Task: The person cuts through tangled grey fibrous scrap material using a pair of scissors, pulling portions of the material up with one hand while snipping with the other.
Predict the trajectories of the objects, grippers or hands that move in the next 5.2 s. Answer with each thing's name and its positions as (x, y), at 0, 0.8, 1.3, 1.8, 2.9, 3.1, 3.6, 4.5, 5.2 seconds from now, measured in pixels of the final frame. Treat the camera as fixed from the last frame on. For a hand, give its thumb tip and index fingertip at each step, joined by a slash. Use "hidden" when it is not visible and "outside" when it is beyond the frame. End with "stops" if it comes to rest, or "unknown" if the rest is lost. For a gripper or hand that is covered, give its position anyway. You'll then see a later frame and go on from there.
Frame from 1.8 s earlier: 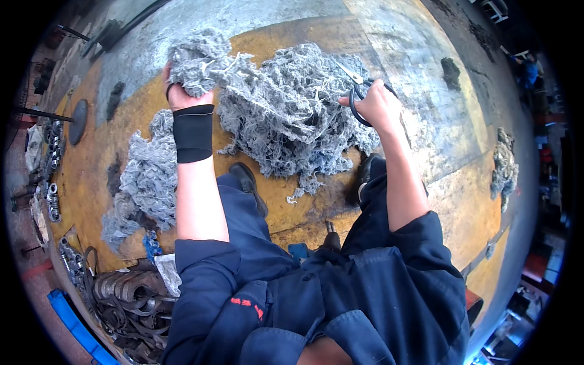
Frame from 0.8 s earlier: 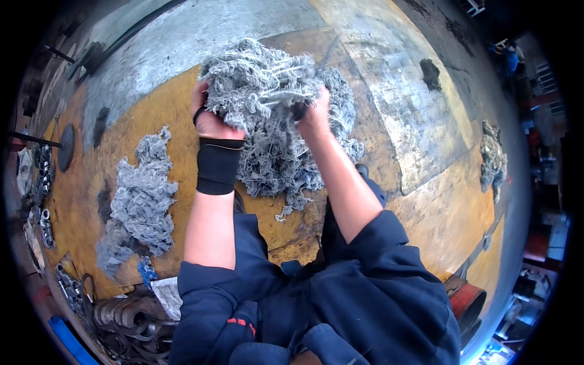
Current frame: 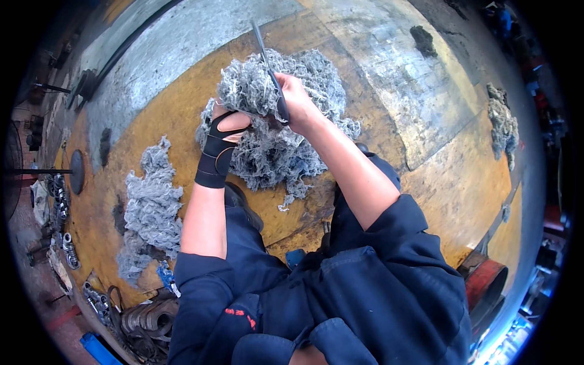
black-handled scissors: (274, 80) (267, 90) (243, 104) (254, 89) (243, 95) (233, 95) (296, 58) (276, 90) (261, 156)
clump of grey fibres: (248, 87) (193, 101) (208, 97) (190, 100) (195, 111) (200, 99) (246, 89) (181, 116) (175, 117)
left hand: (250, 97)/(245, 74) (167, 103)/(179, 82) (178, 109)/(196, 86) (168, 104)/(180, 89) (158, 106)/(179, 89) (184, 93)/(200, 80) (245, 101)/(248, 90) (139, 126)/(161, 99) (144, 112)/(157, 95)
right hand: (255, 89)/(255, 87) (256, 110)/(269, 95) (242, 109)/(252, 94) (251, 101)/(266, 95) (237, 133)/(253, 98) (234, 120)/(249, 91) (272, 74)/(280, 66) (262, 87)/(269, 116) (260, 141)/(260, 187)

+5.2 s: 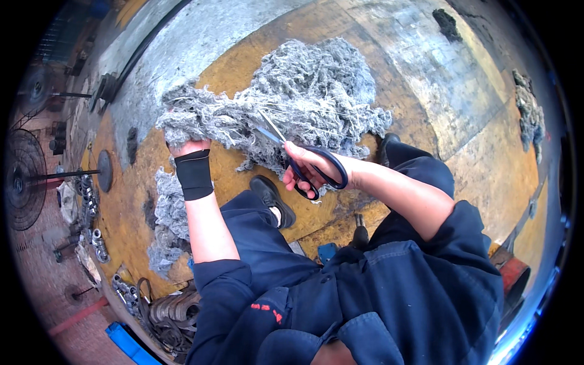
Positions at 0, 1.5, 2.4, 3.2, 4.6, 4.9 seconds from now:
black-handled scissors: (291, 153) (283, 151) (274, 168) (264, 153) (286, 130) (323, 76)
clump of grey fibres: (199, 117) (229, 162) (215, 157) (221, 163) (234, 151) (244, 145)
left hand: (166, 114)/(178, 96) (232, 151)/(240, 134) (213, 147)/(221, 139) (231, 172)/(226, 147) (236, 155)/(240, 144) (236, 150)/(240, 131)
right hand: (289, 139)/(291, 185) (273, 147)/(287, 176) (271, 150)/(280, 200) (265, 131)/(275, 183) (286, 112)/(296, 159) (327, 61)/(316, 107)

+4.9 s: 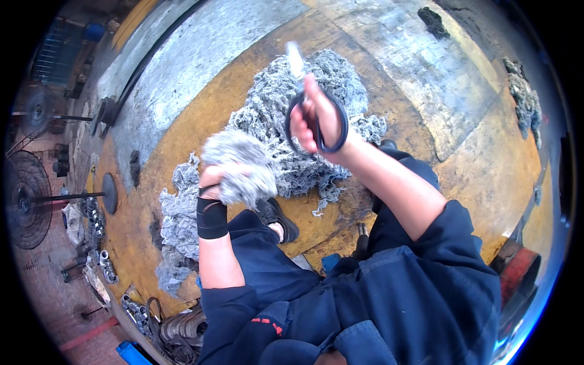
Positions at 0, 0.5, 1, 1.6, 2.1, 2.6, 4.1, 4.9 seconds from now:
black-handled scissors: (306, 94) (274, 180) (257, 188) (256, 168) (262, 162) (274, 165) (302, 121) (251, 166)
clump of grey fibres: (239, 166) (174, 172) (170, 177) (183, 173) (194, 160) (218, 158) (177, 161) (175, 174)
left hand: (232, 172)/(234, 153) (146, 174)/(154, 156) (186, 163)/(175, 155) (201, 159)/(207, 151) (176, 154)/(193, 135) (186, 147)/(201, 134) (182, 143)/(174, 135) (167, 170)/(175, 152)
right hand: (309, 78)/(302, 124) (266, 169)/(289, 206) (247, 183)/(272, 215) (243, 168)/(265, 190) (250, 170)/(277, 185) (265, 181)/(292, 180) (286, 111)/(295, 146) (245, 142)/(254, 189)

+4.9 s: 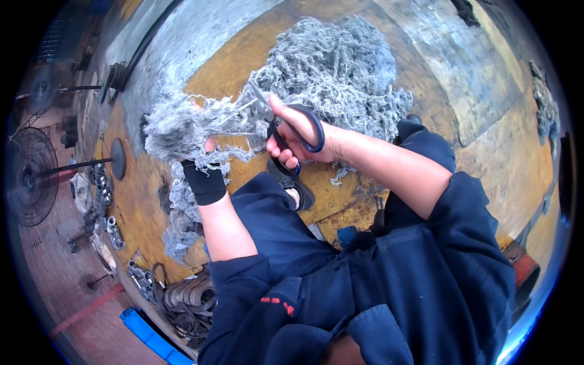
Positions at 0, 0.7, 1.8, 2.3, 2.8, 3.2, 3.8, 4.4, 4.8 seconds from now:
black-handled scissors: (278, 122) (294, 104) (299, 144) (310, 100) (332, 88) (373, 66) (416, 57) (393, 51) (357, 47)
clump of grey fibres: (190, 128) (211, 124) (197, 121) (195, 124) (137, 170) (163, 188) (200, 183) stops
clump of grey fibres: hidden hidden hidden hidden hidden hidden (317, 119) (310, 115) (284, 72)
left hand: (180, 126)/(190, 106) (183, 106)/(195, 95) (168, 125)/(178, 123) (166, 133)/(176, 121) (104, 174)/(110, 164) (134, 200)/(137, 201) (335, 127)/(317, 108) (308, 128)/(311, 121) (258, 68)/(255, 42)
right hand: (274, 95)/(279, 148) (290, 88)/(305, 137) (293, 117)/(300, 173) (308, 75)/(303, 116) (323, 66)/(317, 100) (370, 45)/(359, 72) (413, 38)/(411, 47) (378, 32)/(373, 44) (348, 67)/(363, 67)

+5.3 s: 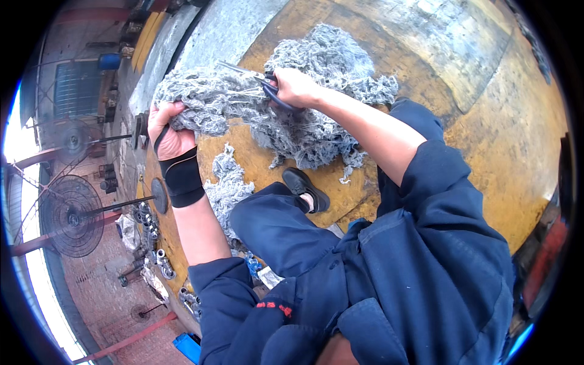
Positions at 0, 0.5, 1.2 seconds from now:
black-handled scissors: (262, 81) (295, 28) (248, 56)
clump of grey fibres: (212, 97) (254, 66) (246, 74)
left hand: (174, 105)/(173, 83) (233, 107)/(219, 96) (307, 110)/(293, 83)
right hand: (266, 98)/(278, 87) (274, 45)/(286, 37) (224, 74)/(232, 65)

